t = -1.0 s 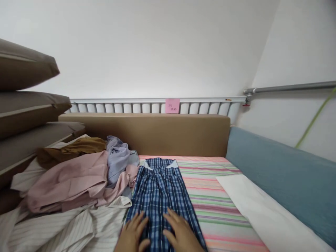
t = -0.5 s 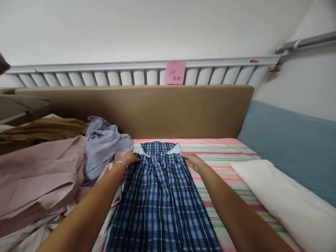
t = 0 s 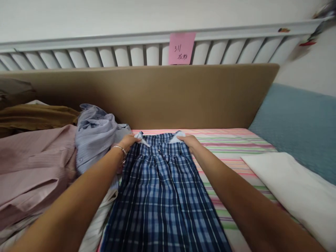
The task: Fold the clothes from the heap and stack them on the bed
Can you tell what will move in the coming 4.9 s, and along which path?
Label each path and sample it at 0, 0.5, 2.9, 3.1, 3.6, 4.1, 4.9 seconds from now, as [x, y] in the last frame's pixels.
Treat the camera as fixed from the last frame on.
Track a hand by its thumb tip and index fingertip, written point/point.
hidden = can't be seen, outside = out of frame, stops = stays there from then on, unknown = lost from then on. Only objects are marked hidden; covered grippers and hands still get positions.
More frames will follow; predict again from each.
blue plaid shirt: [162, 193] [162, 206] outside outside [181, 231] [175, 234] [174, 240]
left hand: [143, 138]/[141, 139] [124, 164]/[130, 168] outside outside [124, 215]/[122, 198] [113, 236]/[111, 236] outside
right hand: [177, 136]/[176, 137] [202, 171]/[189, 172] outside outside [214, 198]/[211, 190] outside/[210, 240] outside

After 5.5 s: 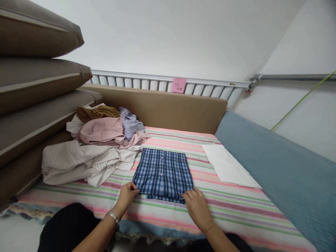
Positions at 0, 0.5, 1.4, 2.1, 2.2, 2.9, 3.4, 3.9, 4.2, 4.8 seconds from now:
blue plaid shirt: [163, 174] [163, 178] [163, 178] [162, 178] [163, 178] [172, 143] [161, 186] [162, 198] [162, 197] [163, 196]
left hand: [138, 192]/[135, 192] [137, 192]/[131, 194] [138, 172]/[132, 172] [151, 158]/[149, 160] [152, 162]/[150, 161] [150, 145]/[148, 139] [140, 182]/[142, 182] [132, 174]/[131, 173] [144, 169]/[142, 172] [146, 166]/[145, 169]
right hand: [187, 199]/[180, 197] [188, 202]/[183, 199] [191, 182]/[190, 184] [178, 166]/[177, 168] [177, 170]/[175, 169] [191, 152]/[190, 149] [191, 192]/[180, 190] [197, 187]/[194, 182] [192, 182]/[191, 181] [189, 178]/[187, 175]

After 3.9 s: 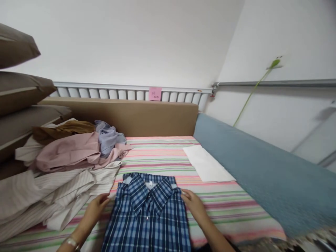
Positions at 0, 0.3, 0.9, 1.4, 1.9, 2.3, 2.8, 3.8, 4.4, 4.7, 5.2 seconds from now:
blue plaid shirt: [148, 218] [148, 217] [149, 215] [147, 209] [147, 206] [146, 207] [146, 207] [150, 213] stops
left hand: [111, 197]/[111, 196] [125, 188]/[123, 192] [128, 183]/[127, 188] [124, 186]/[126, 185] [127, 175]/[133, 170] [129, 179]/[134, 181] [132, 183]/[133, 187] [127, 184]/[131, 183] [128, 181]/[128, 179] [127, 181]/[125, 183] [127, 180]/[126, 186]
right hand: [183, 194]/[180, 190] [178, 191]/[176, 189] [174, 186]/[173, 183] [150, 178]/[148, 177] [142, 174]/[138, 175] [145, 175]/[141, 177] [143, 172]/[140, 174] [179, 183]/[180, 182] [175, 187]/[176, 189] stops

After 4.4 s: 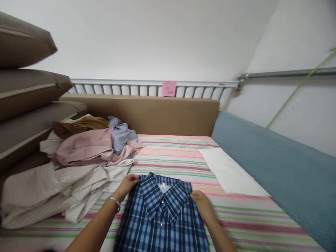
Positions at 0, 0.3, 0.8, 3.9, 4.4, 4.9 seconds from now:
blue plaid shirt: [161, 219] [160, 218] [161, 220] [168, 218] [190, 215] [222, 211]
left hand: [139, 181]/[139, 179] [139, 181]/[136, 183] [138, 180]/[137, 186] [151, 196]/[147, 197] unknown

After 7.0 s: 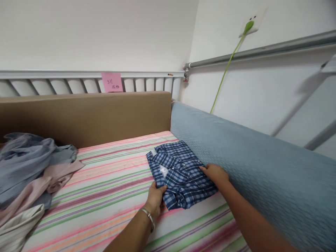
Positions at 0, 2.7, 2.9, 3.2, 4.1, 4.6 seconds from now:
blue plaid shirt: [181, 174] outside outside outside outside outside
left hand: [167, 185]/[164, 180] outside outside outside outside outside
right hand: [202, 166]/[207, 170] [110, 244]/[114, 236] unknown

